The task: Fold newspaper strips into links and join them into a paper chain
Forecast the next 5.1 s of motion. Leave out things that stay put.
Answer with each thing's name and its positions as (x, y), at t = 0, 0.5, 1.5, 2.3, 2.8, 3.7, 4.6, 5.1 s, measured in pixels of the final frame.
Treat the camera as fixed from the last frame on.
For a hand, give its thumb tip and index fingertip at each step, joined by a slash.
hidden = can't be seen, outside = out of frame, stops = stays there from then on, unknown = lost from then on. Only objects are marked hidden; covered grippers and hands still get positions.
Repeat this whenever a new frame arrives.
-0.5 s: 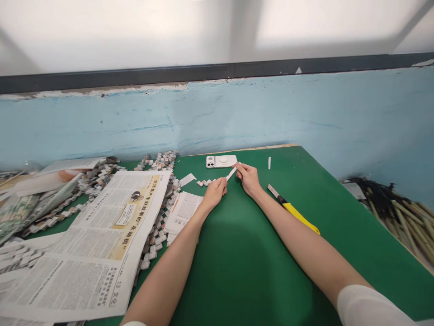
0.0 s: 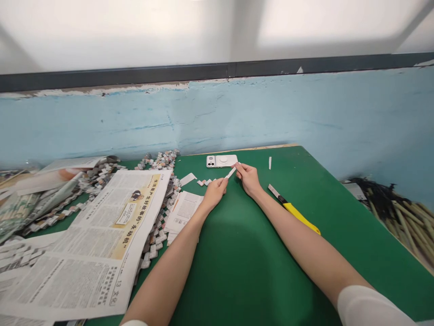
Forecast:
folded newspaper strip: (231, 173) (232, 173) (234, 173) (227, 172) (234, 167) (227, 175) (224, 180) (224, 181)
left hand: (229, 177)/(223, 189) (230, 177)/(228, 190) (230, 178)/(228, 191) (226, 175)/(227, 188) (225, 174)/(226, 177) (226, 175)/(228, 184) stops
right hand: (237, 163)/(232, 168) (239, 162)/(234, 167) (242, 160)/(240, 166) (228, 172)/(228, 163) (229, 170)/(226, 173) (230, 172)/(222, 168) (229, 177)/(217, 172) (228, 176)/(217, 174)

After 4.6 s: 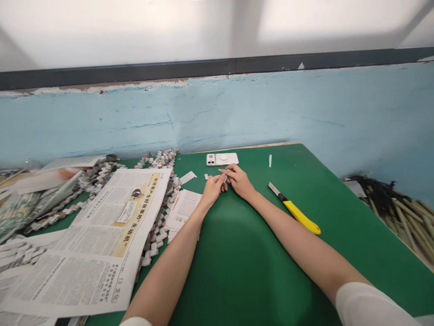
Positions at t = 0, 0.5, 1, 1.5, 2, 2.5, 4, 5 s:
left hand: (226, 172)/(228, 183) (227, 173)/(228, 183) (228, 173)/(229, 181) (228, 174)/(227, 183) (228, 176)/(229, 185) (225, 173)/(226, 179) (224, 173)/(224, 175) (224, 172)/(223, 175)
right hand: (229, 175)/(217, 171) (228, 174)/(217, 172) (227, 170)/(223, 169) (228, 169)/(227, 175) stops

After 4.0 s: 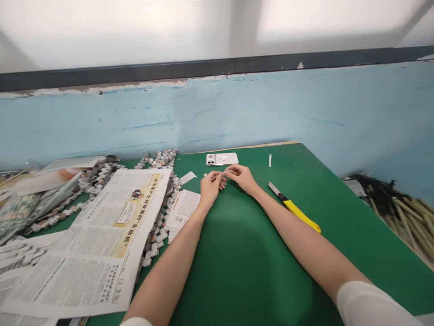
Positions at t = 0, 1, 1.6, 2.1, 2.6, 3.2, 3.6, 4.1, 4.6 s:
right hand: (225, 173)/(226, 173) (225, 172)/(229, 174) (223, 175)/(226, 174) (224, 176)/(228, 177) (225, 175)/(230, 176) (225, 174)/(232, 176) (222, 178)/(227, 179) (222, 175)/(229, 183) (224, 172)/(229, 183)

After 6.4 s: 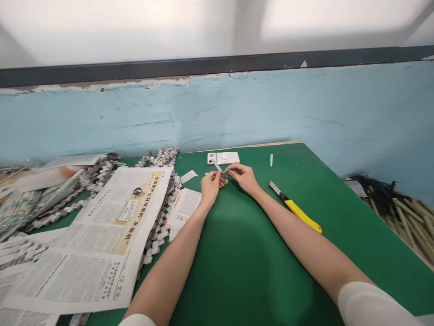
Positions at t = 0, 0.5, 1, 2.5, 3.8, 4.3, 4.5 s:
right hand: (228, 171)/(227, 172) (223, 176)/(225, 178) (222, 178)/(225, 180) (224, 175)/(228, 183) (230, 169)/(231, 169) (227, 170)/(227, 174) (226, 171)/(226, 170)

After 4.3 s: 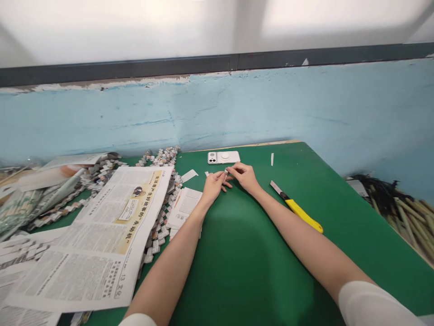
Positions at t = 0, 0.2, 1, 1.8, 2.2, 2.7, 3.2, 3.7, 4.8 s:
left hand: (229, 172)/(231, 174) (229, 172)/(231, 174) (228, 173)/(229, 176) (228, 174)/(229, 178) (227, 173)/(229, 176) (226, 172)/(222, 173) (223, 172)/(225, 173) (220, 170)/(220, 171) (225, 173)/(224, 172)
right hand: (228, 169)/(228, 173) (226, 170)/(227, 169) (227, 169)/(228, 174) (227, 170)/(228, 175) (226, 172)/(229, 174) (224, 176)/(226, 174) (224, 176)/(226, 172) (223, 177)/(223, 174) (224, 174)/(228, 184)

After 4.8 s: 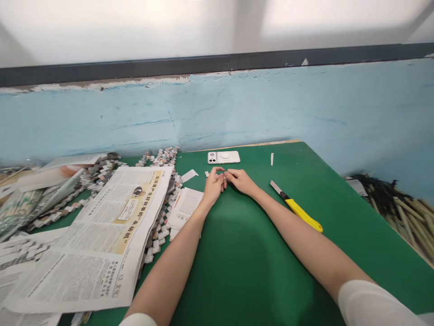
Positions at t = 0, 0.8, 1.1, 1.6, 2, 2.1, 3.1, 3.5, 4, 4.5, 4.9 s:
left hand: (225, 173)/(224, 172) (226, 169)/(225, 182) (226, 170)/(224, 183) (224, 170)/(224, 182) (227, 172)/(226, 183) (227, 172)/(225, 183) (224, 169)/(223, 182) stops
right hand: (224, 174)/(228, 184) (227, 171)/(232, 180) (227, 171)/(232, 181) (226, 171)/(232, 180) (226, 171)/(233, 181) (226, 172)/(233, 180) (224, 175)/(223, 174) stops

